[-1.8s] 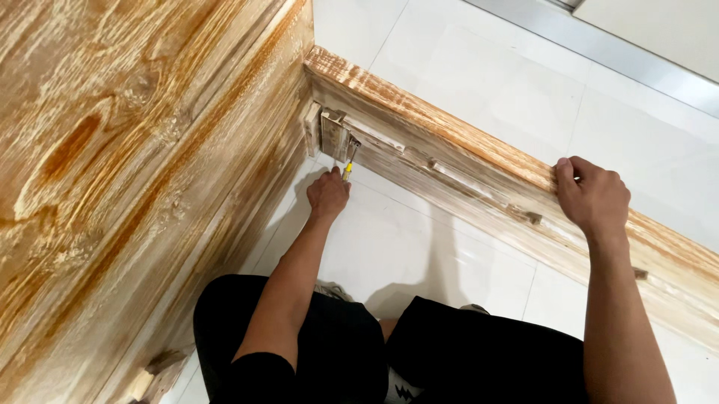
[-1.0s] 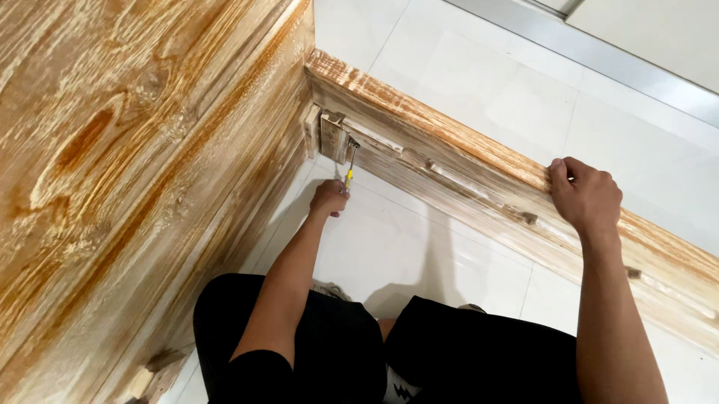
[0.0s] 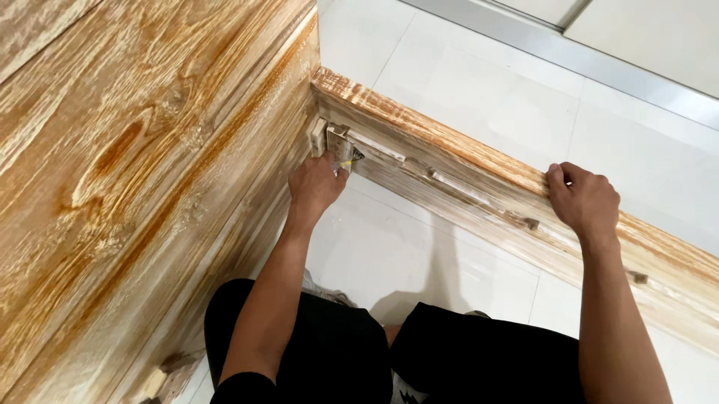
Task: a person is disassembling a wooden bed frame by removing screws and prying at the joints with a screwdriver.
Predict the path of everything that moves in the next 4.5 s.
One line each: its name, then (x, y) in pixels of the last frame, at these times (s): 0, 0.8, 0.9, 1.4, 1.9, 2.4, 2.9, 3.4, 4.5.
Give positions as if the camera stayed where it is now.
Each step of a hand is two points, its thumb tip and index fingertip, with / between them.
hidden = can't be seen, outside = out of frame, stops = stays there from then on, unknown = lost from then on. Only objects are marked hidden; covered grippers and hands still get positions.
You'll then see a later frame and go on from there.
metal hand tool with yellow band: (346, 164) (351, 170) (351, 171) (349, 180) (351, 179) (347, 181) (346, 157) (350, 159) (354, 178)
left hand: (342, 169)/(332, 162) (337, 184)/(341, 185) (338, 182)/(340, 185) (348, 198)/(335, 196) (353, 195)/(346, 200) (339, 184)/(332, 183) (341, 164)/(333, 155) (341, 165)/(350, 159) (358, 192)/(342, 191)

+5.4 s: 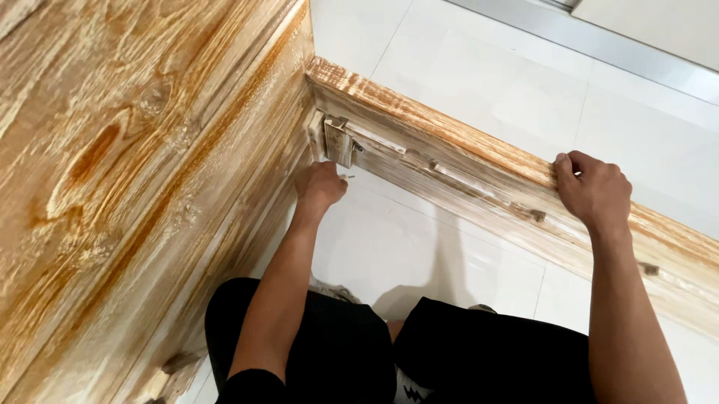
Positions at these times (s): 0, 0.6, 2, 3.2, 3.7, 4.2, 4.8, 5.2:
metal hand tool with yellow band: (344, 176) (349, 156) (351, 175) (355, 174) (352, 180) (341, 163) (346, 156) (350, 160)
left hand: (338, 184)/(332, 180) (346, 163)/(338, 155) (345, 190)/(335, 192) (352, 193)/(346, 191) (352, 205)/(337, 196) (329, 174)/(322, 173) (338, 165)/(331, 152) (341, 169)/(352, 155)

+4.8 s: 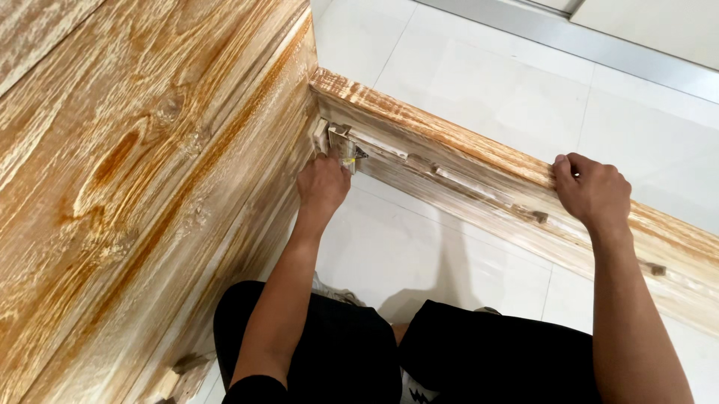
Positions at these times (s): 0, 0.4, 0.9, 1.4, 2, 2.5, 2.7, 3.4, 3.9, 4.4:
metal hand tool with yellow band: (348, 160) (353, 164) (358, 167) (355, 178) (358, 180) (360, 180) (354, 191) (352, 160) stops
left hand: (341, 168)/(334, 156) (344, 173)/(355, 159) (347, 185)/(342, 170) (344, 193)/(341, 191) (356, 198)/(348, 196) (357, 193)/(353, 194) (341, 205)/(340, 204) (347, 164)/(339, 152) stops
right hand: (566, 160)/(564, 189) (568, 160)/(569, 190) (567, 160)/(567, 189) (568, 160)/(572, 191) (568, 160)/(575, 191) (570, 161)/(579, 192) (569, 160)/(574, 191) (567, 158)/(572, 187) stops

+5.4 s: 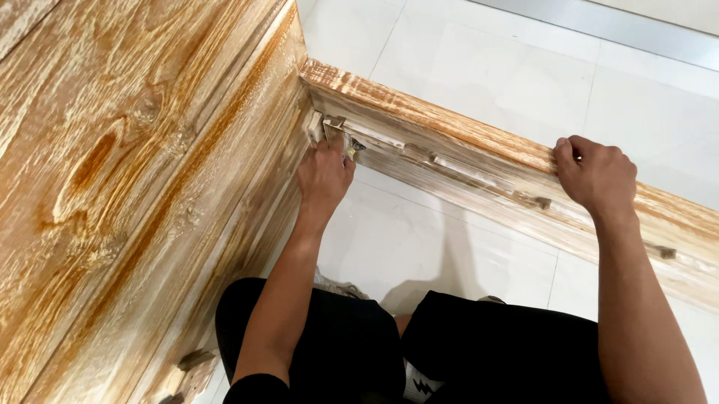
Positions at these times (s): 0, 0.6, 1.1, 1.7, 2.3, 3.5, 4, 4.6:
metal hand tool with yellow band: (352, 155) (354, 165) (354, 173) (355, 179) (343, 154) (352, 152) (353, 172) (357, 171)
left hand: (346, 159)/(338, 148) (349, 177)/(343, 173) (353, 193)/(344, 192) (354, 190)/(350, 191) (339, 162)/(328, 167) (356, 163)/(351, 154) (346, 191)/(339, 177) (357, 187)/(350, 181)

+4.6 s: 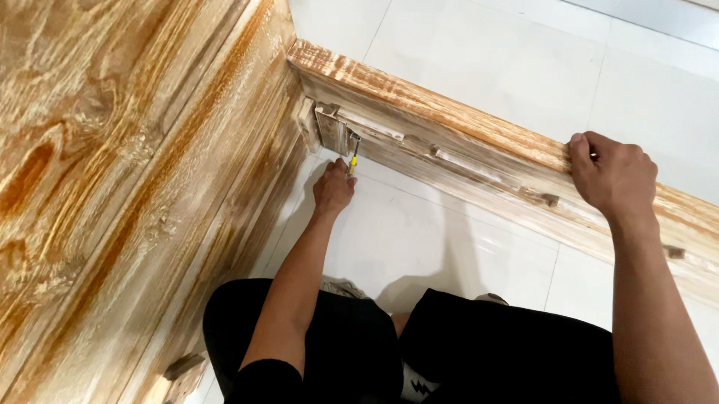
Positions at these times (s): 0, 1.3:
left hand: (353, 178)/(344, 172) (363, 193)/(348, 192)

